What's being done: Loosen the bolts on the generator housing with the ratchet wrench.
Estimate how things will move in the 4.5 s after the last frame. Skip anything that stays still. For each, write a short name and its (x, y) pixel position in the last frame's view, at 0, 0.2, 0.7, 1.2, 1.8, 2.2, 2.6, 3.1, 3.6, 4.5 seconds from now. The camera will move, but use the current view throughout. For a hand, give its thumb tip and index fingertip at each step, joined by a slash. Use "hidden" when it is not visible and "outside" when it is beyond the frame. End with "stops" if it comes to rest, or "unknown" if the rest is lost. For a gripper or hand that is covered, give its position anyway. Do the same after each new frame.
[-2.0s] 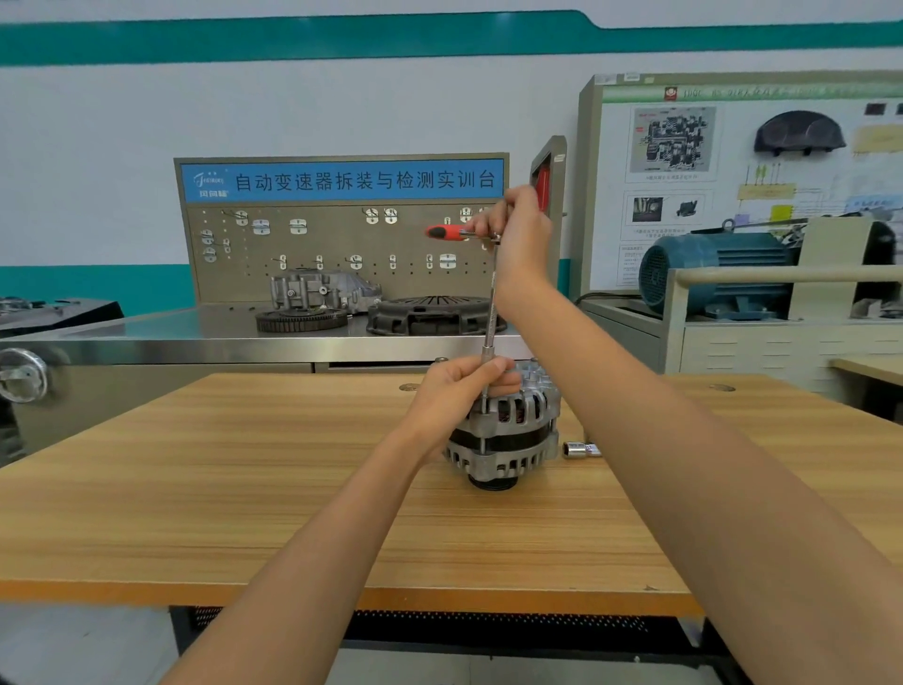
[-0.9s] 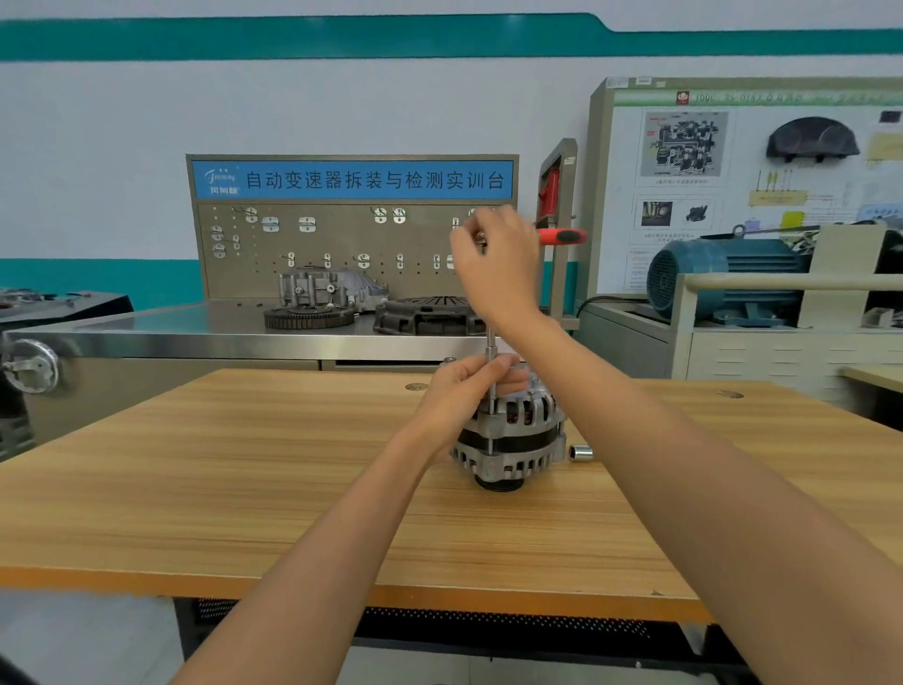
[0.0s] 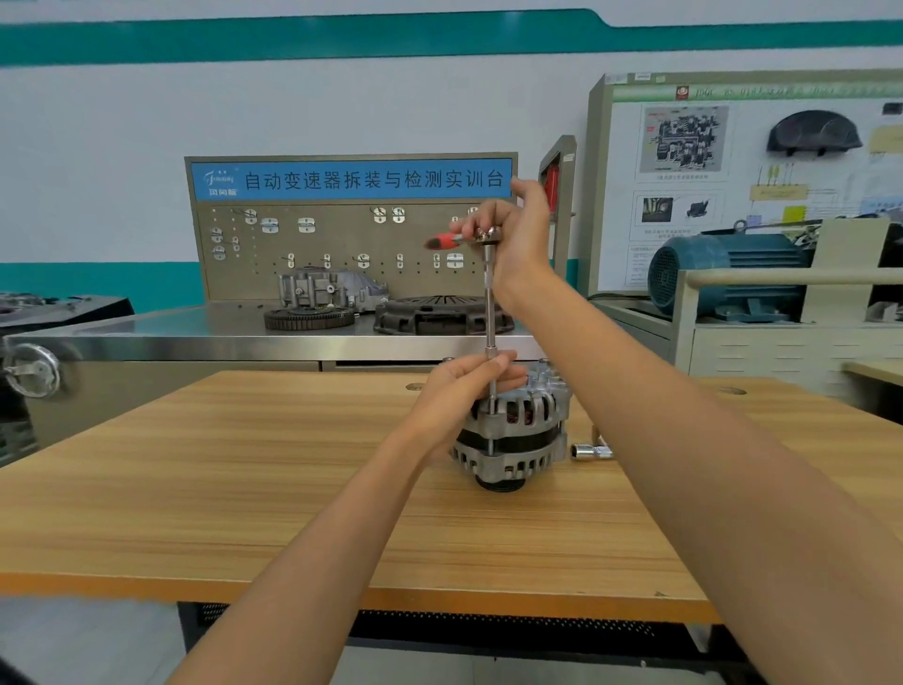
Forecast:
red-handled ratchet wrench with extension bar: (488, 240) (496, 242) (510, 243) (501, 244) (510, 242) (506, 241) (504, 243) (498, 244) (492, 241) (501, 240)
right hand: (504, 188)/(481, 224) (487, 207)/(469, 235) (513, 208)/(522, 217) (482, 208)/(474, 237) (471, 250)/(490, 229) (517, 190)/(517, 216) (468, 248)/(481, 232) (486, 213)/(473, 238) (494, 193)/(495, 224) (503, 199)/(491, 223)

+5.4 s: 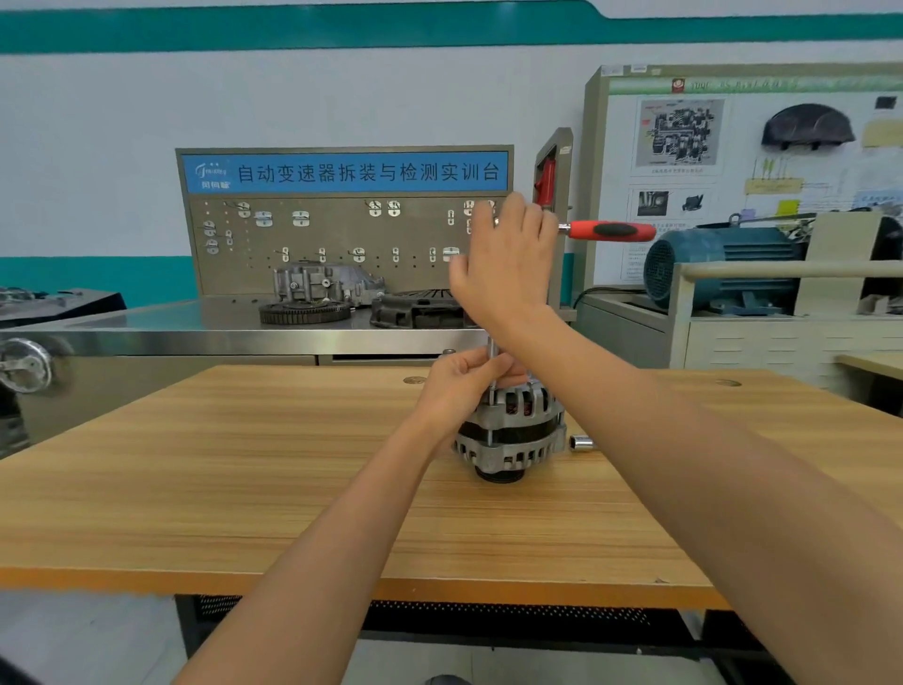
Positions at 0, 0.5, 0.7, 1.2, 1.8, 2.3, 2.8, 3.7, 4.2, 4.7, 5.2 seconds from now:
left hand: (509, 358)/(522, 360) (506, 352)/(521, 356) (504, 349)/(519, 361) (508, 353)/(521, 356) (506, 346)/(521, 349) (498, 361)/(512, 362) (499, 352)/(510, 343) (495, 354)/(504, 346) (499, 343)/(503, 346) (503, 353)/(505, 349) (505, 344)/(518, 345)
right hand: (467, 249)/(484, 227) (475, 188)/(471, 214) (452, 250)/(472, 219) (494, 181)/(499, 204) (486, 186)/(480, 218) (461, 254)/(481, 201) (478, 209)/(470, 215) (469, 211)/(467, 227) (466, 235)/(479, 215) (463, 216)/(471, 237) (518, 185)/(506, 211)

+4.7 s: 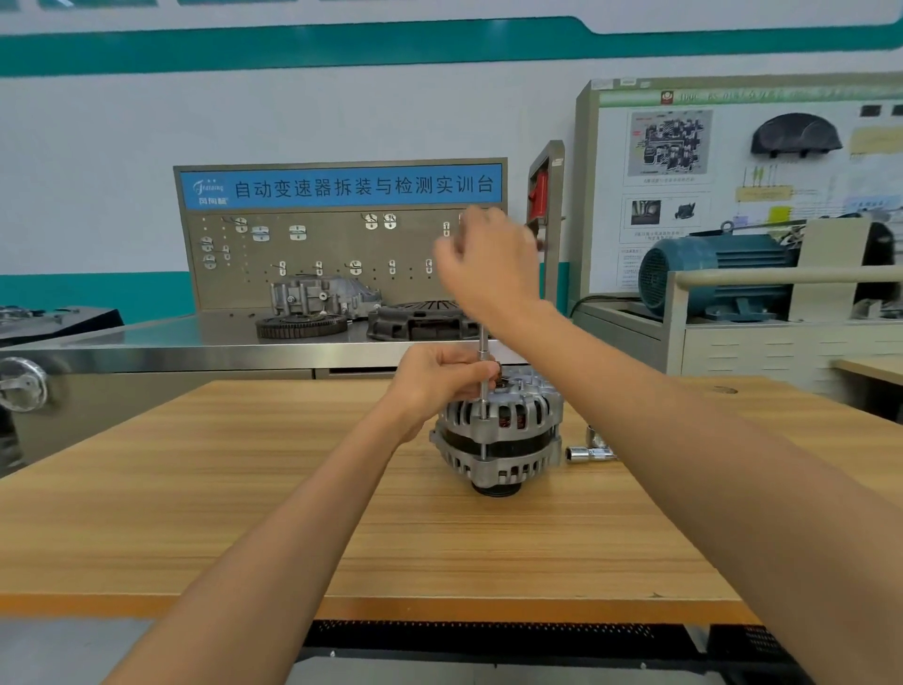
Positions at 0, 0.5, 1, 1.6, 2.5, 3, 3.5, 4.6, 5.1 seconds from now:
right hand: (452, 232)/(461, 252) (506, 201)/(495, 227) (456, 243)/(467, 248) (448, 273)/(471, 230) (450, 274)/(480, 200) (468, 213)/(469, 238) (458, 266)/(476, 237) (476, 210)/(474, 229) (465, 218)/(456, 245)

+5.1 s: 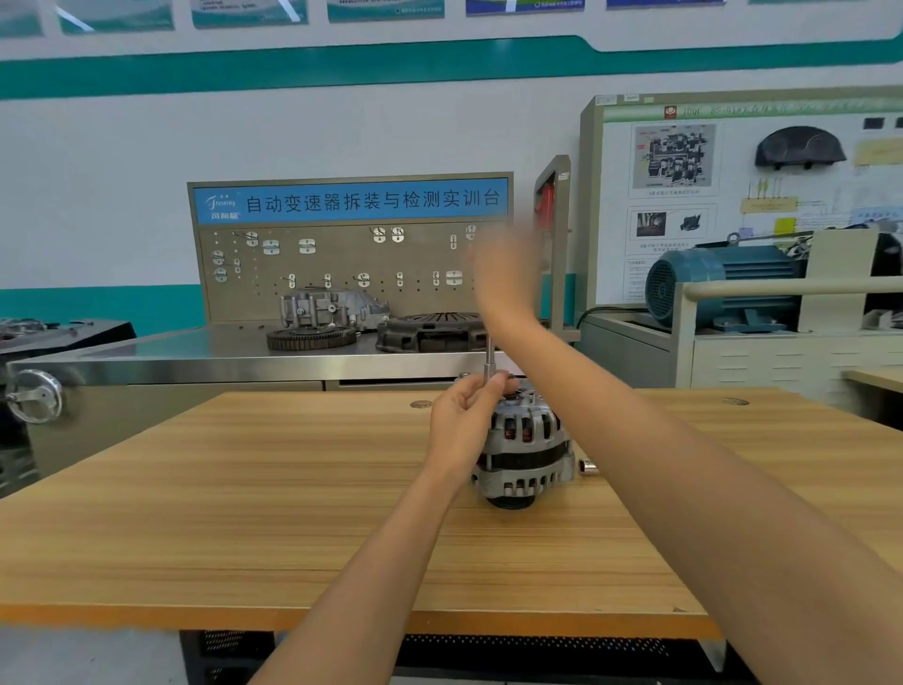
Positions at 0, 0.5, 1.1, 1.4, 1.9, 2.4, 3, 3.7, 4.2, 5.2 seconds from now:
right hand: (481, 234)/(472, 260) (475, 245)/(460, 259) (456, 258)/(459, 257) (487, 236)/(466, 252) (465, 280)/(485, 252) (497, 225)/(463, 246) (461, 266)/(473, 258) (471, 264)/(478, 260) (472, 247)/(456, 258) (475, 287)/(471, 255)

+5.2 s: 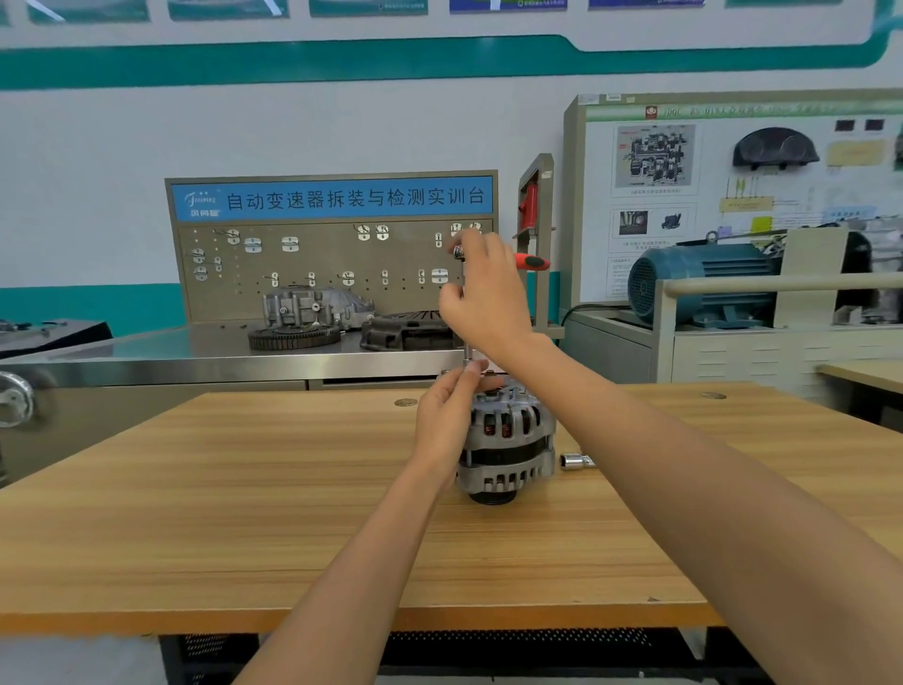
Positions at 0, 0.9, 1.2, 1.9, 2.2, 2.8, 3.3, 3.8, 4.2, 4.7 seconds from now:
left hand: (478, 362)/(497, 362) (479, 370)/(493, 366) (478, 368)/(496, 369) (469, 344)/(497, 357) (463, 336)/(494, 365) (475, 332)/(484, 374) (478, 337)/(488, 371) (478, 338)/(502, 366) (478, 343)/(506, 350) (481, 355)/(498, 355)
right hand: (453, 283)/(450, 251) (458, 265)/(472, 251) (452, 274)/(452, 244) (477, 221)/(468, 242) (445, 233)/(460, 259) (495, 194)/(456, 253) (452, 243)/(469, 255) (481, 223)/(468, 245) (466, 230)/(460, 257) (443, 254)/(455, 257)

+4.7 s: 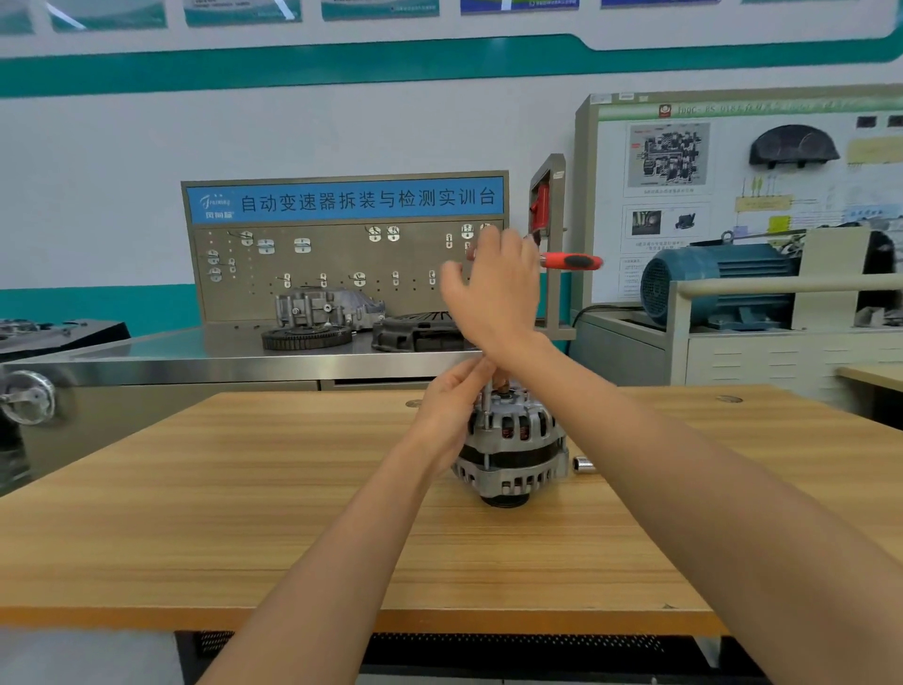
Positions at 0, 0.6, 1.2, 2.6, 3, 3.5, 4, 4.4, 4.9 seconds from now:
red-handled ratchet wrench with extension bar: (484, 258) (477, 258) (479, 255) (474, 258) (467, 256) (466, 258) (465, 257) (473, 255) (474, 257)
left hand: (494, 358)/(511, 358) (499, 366)/(516, 363) (500, 367)/(514, 363) (494, 365)/(505, 359) (483, 358)/(503, 364) (475, 338)/(501, 372) (481, 364)/(497, 359) (472, 349)/(500, 358) (478, 351)/(504, 360)
right hand: (457, 257)/(468, 260) (450, 248)/(456, 261) (461, 237)/(456, 263) (470, 227)/(460, 248) (445, 238)/(442, 271) (473, 209)/(441, 262) (469, 215)/(443, 260) (463, 222)/(459, 256) (449, 218)/(449, 267)

